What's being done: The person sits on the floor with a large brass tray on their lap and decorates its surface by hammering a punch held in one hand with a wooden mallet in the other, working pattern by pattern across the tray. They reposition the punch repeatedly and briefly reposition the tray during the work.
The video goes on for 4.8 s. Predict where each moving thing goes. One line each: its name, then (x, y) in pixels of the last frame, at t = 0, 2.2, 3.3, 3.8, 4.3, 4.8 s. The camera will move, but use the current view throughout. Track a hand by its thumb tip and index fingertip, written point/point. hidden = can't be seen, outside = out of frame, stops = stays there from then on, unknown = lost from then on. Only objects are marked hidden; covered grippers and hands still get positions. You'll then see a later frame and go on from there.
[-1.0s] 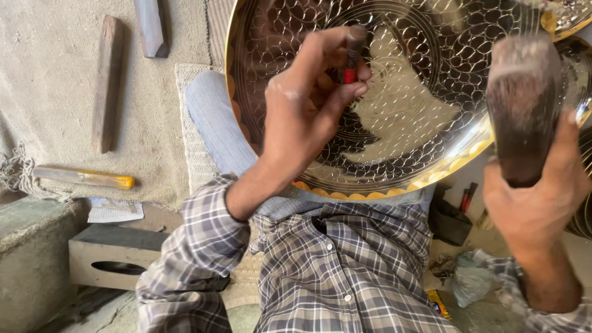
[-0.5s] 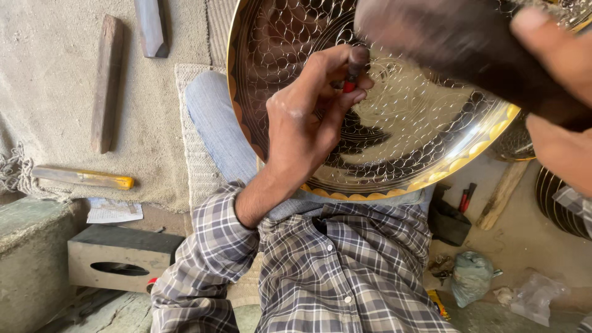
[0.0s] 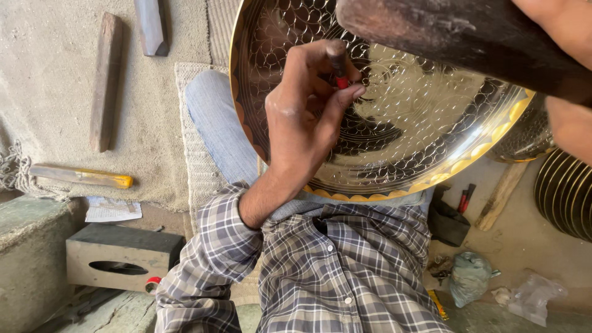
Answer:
metal punch with red band: (339, 72) hidden (404, 63) (398, 61) (400, 70) (411, 93)
dark wooden mallet: (472, 39) (514, 197) (516, 185) (520, 180) (528, 197) (520, 157)
right hand: (523, 91)/(532, 33) (446, 181)/(524, 177) (444, 206)/(510, 181) (453, 205)/(520, 180) (479, 213)/(573, 195) (442, 198)/(517, 165)

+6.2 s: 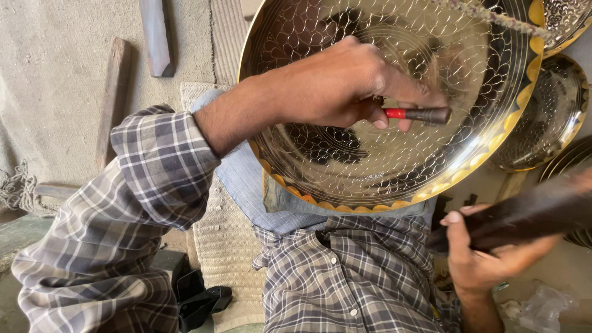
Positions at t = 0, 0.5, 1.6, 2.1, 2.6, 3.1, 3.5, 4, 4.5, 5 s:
metal punch with red band: (412, 114) (411, 110) (355, 72) (411, 105) (411, 118) (401, 143) (398, 97) (396, 93) (368, 82) (382, 85)
dark wooden mallet: (518, 216) (539, 156) (494, 68) (524, 167) (470, 159) (500, 203) (521, 169) (536, 117) (550, 73) (534, 81)
left hand: (390, 128)/(444, 103) (388, 114)/(441, 95) (369, 82)/(360, 41) (392, 110)/(437, 88) (392, 128)/(447, 105) (384, 152)/(435, 147) (382, 112)/(422, 71) (384, 108)/(418, 70) (363, 99)/(374, 62) (382, 101)/(389, 62)
right hand: (462, 220)/(555, 215) (481, 191)/(543, 159) (518, 128)/(528, 92) (472, 220)/(544, 174) (445, 230)/(520, 215) (422, 235)/(498, 213) (441, 220)/(532, 197) (493, 178)/(522, 146) (519, 135)/(524, 100) (521, 131)/(526, 120)

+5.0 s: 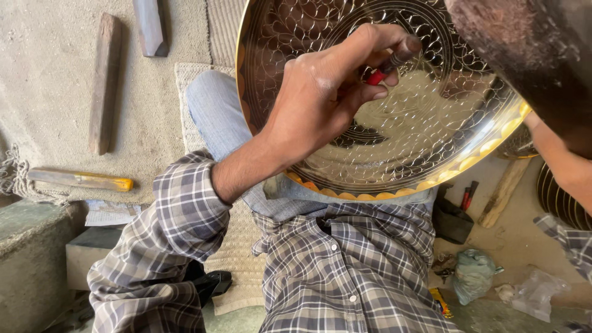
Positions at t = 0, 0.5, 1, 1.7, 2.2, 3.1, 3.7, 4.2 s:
metal punch with red band: (386, 68) (394, 78) (409, 122) (397, 150) (412, 90) (396, 62) (357, 52) (353, 41)
dark wooden mallet: (541, 65) (492, 88) (525, 175) (447, 182) (521, 178) (555, 82) (535, 39) (539, 52)
left hand: (385, 84)/(394, 43) (391, 95)/(417, 59) (389, 124)/(445, 113) (386, 147)/(415, 162) (389, 101)/(447, 71) (388, 72)/(419, 33) (367, 65)/(364, 24) (367, 65)/(362, 17)
right hand: (524, 117)/(530, 105) (522, 159)/(535, 147) (454, 200)/(533, 193) (441, 197)/(501, 208) (467, 191)/(543, 203) (519, 151)/(533, 116) (526, 95)/(531, 82) (508, 115)/(513, 103)

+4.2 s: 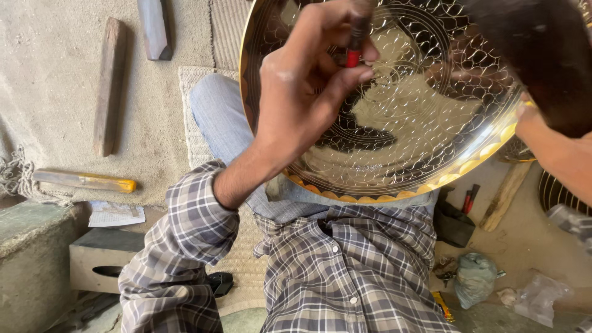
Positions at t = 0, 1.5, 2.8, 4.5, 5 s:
metal punch with red band: (355, 44) (402, 136) (392, 72) hidden (197, 43)
dark wooden mallet: (541, 56) (491, 201) (499, 88) (433, 201) (439, 191)
left hand: (369, 68)/(364, 21) (379, 144)/(420, 143) (373, 81)/(406, 48) unknown
right hand: (510, 118)/(515, 106) (414, 220)/(496, 204) (511, 158)/(531, 143) (427, 194)/(434, 179) (498, 115)/(529, 85)

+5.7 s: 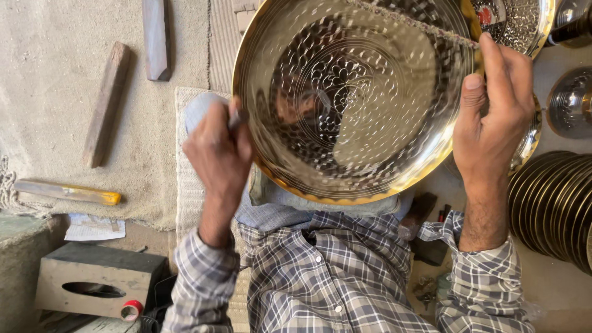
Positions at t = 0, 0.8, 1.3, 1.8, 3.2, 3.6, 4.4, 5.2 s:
metal punch with red band: (235, 120) (233, 93) (248, 162) (252, 120) (379, 159) (380, 162) (370, 172) (322, 108)
dark wooden mallet: (417, 214) (417, 214) (417, 214) (417, 214) (491, 253) (463, 219) (414, 201) (447, 98)
left hand: (237, 103)/(233, 132) (237, 73)/(231, 105) (248, 140)/(245, 173) (251, 129)/(251, 109) (361, 158)/(408, 161) (361, 163)/(406, 171) (363, 162)/(391, 174) (336, 116)/(318, 90)
right hand: (469, 79)/(483, 41) (466, 90)/(485, 47) (473, 87)/(495, 44) (478, 167)/(498, 147) (426, 244)/(502, 254) (422, 220)/(466, 233) (412, 214)/(429, 210) (489, 143)/(492, 107)

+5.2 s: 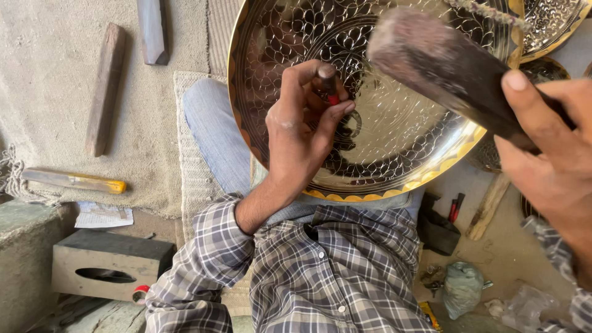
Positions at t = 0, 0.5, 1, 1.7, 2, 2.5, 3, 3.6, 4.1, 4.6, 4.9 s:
metal punch with red band: (330, 90) (337, 91) (361, 92) (393, 135) (388, 154) (398, 145) (396, 136) (334, 89) (335, 95) (361, 95) (376, 105)
dark wooden mallet: (467, 79) (442, 64) (561, 71) (518, 167) (444, 180) (478, 190) (482, 172) (471, 104) (509, 58) (469, 68) (531, 88)
left hand: (345, 98)/(325, 71) (349, 99)/(336, 73) (360, 106)/(368, 69) (380, 137)/(416, 128) (374, 159)/(412, 157) (377, 151)/(427, 144) (381, 143)/(411, 130) (348, 99)/(337, 68) (350, 103)/(332, 76) (362, 106)/(360, 81) (371, 117)/(384, 79)
right hand: (509, 126)/(516, 87) (502, 116)/(488, 79) (513, 130)/(521, 79) (451, 184)/(500, 168) (431, 189)/(471, 188) (429, 200)/(495, 198) (445, 194)/(493, 181) (485, 152)/(519, 114) (518, 112)/(504, 61) (526, 119)/(497, 65) (514, 148)/(522, 133)

